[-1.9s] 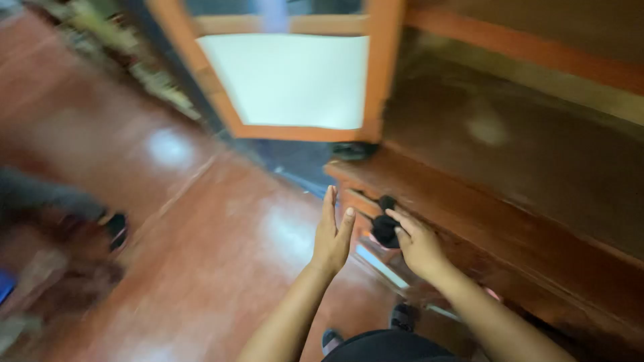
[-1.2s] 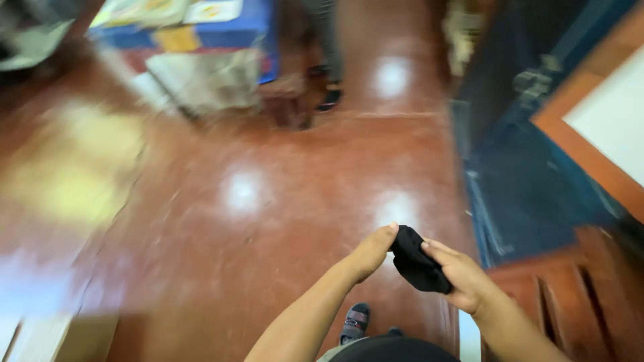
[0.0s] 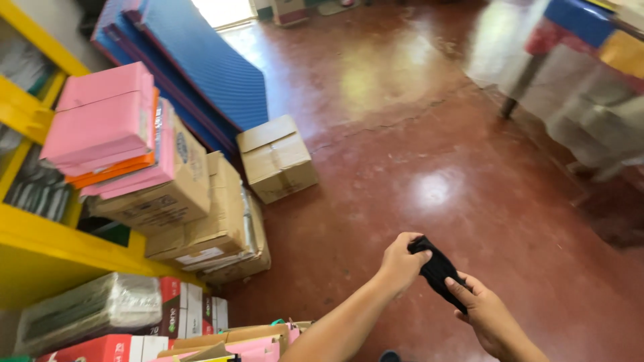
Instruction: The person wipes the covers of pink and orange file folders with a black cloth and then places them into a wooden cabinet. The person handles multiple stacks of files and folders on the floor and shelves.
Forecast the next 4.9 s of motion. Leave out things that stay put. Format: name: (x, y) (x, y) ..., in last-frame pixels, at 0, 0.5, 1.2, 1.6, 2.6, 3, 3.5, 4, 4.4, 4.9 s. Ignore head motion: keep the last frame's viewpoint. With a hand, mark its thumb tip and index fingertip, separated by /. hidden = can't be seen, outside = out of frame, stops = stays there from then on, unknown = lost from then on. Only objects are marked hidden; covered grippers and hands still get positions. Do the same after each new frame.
black cloth: (439, 273) (421, 225) (341, 274) (298, 264) (159, 192) (152, 204) (146, 212) (112, 233) (112, 230) (97, 270)
left hand: (424, 256)/(420, 238) (423, 227)/(417, 217) (264, 241)/(250, 242) (163, 257)/(148, 260) (133, 253)/(105, 265) (128, 255)/(103, 271) (123, 254)/(97, 272) (125, 254)/(99, 272) (119, 254)/(97, 273) (111, 252)/(95, 274)
right hand: (453, 283)/(445, 276) (426, 215)/(415, 232) (342, 267)/(340, 278) (299, 260)/(298, 269) (168, 200)/(159, 187) (160, 195)/(148, 194) (146, 216)/(144, 215) (128, 239)/(111, 239) (123, 239)/(111, 240) (121, 273)/(98, 275)

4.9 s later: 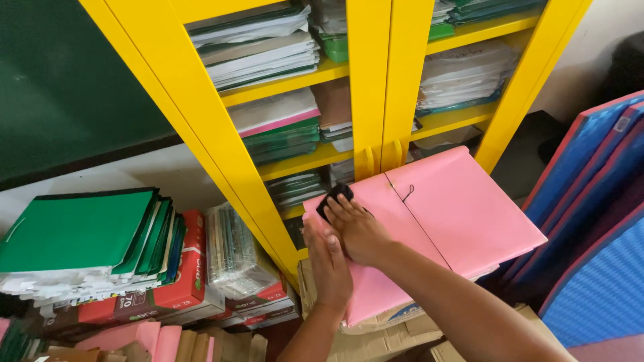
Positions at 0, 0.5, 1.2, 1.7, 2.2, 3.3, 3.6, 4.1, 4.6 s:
black cloth: (335, 200) (365, 182) (418, 242) (376, 256) (327, 225) (456, 219) (443, 179) (425, 164) (326, 205)
left hand: (330, 238)/(310, 222) (324, 232)/(306, 217) (318, 237)/(301, 220) (306, 236)/(299, 218) (298, 239)/(295, 219) (315, 245)/(297, 226) (316, 244)/(299, 225) (314, 239)/(299, 222) (310, 237)/(298, 219)
right hand: (334, 237)/(328, 208) (347, 208)/(355, 188) (402, 274)/(411, 240) (357, 302)/(367, 261) (320, 255)/(316, 231) (443, 240)/(451, 215) (427, 189)/(447, 170) (403, 177)/(418, 162) (316, 237)/(316, 208)

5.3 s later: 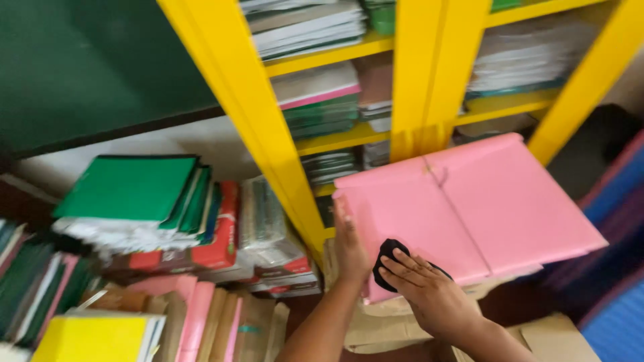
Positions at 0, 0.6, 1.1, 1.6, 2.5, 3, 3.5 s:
black cloth: (392, 262) (395, 315) outside outside outside stops
left hand: (344, 220)/(339, 198) (316, 249)/(322, 240) (265, 320)/(290, 308) outside outside (262, 305)/(279, 296) (320, 278)/(317, 267)
right hand: (408, 293)/(383, 271) (395, 289)/(376, 275) (336, 331)/(326, 320) outside outside (306, 303)/(293, 293) (538, 244)/(535, 234)

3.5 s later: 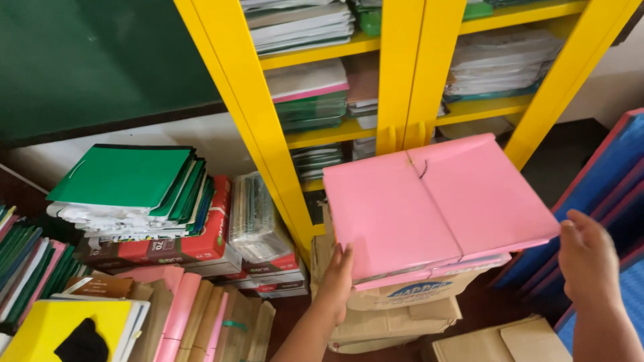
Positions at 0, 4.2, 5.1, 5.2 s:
pink file folder with black cord: (436, 204) outside hidden hidden
left hand: (347, 248)/(342, 240) outside unknown

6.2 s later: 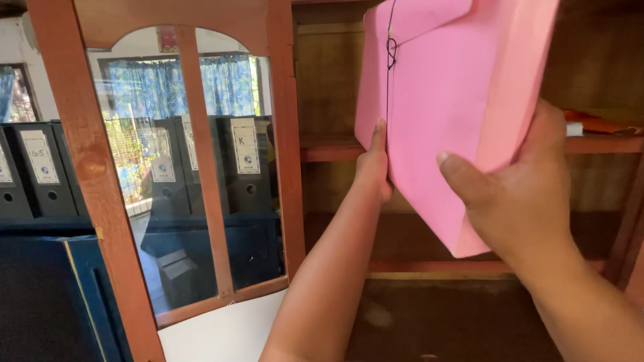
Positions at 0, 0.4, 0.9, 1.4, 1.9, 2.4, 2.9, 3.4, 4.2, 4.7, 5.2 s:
pink file folder with black cord: (448, 116) (411, 94) (358, 69) (348, 66) (350, 68) (338, 67) (333, 78) (333, 79) (347, 83) (352, 96) (352, 96)
left hand: (378, 122)/(391, 148) (364, 146)/(386, 143) (332, 139)/(317, 124) (357, 74)/(324, 73) (354, 96)/(315, 52) (337, 99)/(295, 56) (344, 89)/(295, 52) (347, 96)/(310, 60) (360, 124)/(333, 93) (454, 156)/(426, 113) (546, 207)/(513, 150)
right hand: (454, 166)/(511, 103) (412, 115)/(445, 77) (344, 101)/(374, 71) (324, 117)/(348, 67) (338, 141)/(352, 91) (323, 142)/(340, 97) (321, 138)/(342, 96) (322, 149)/(336, 111) (341, 179)/(365, 125) (445, 192)/(468, 136) (542, 254)/(571, 188)

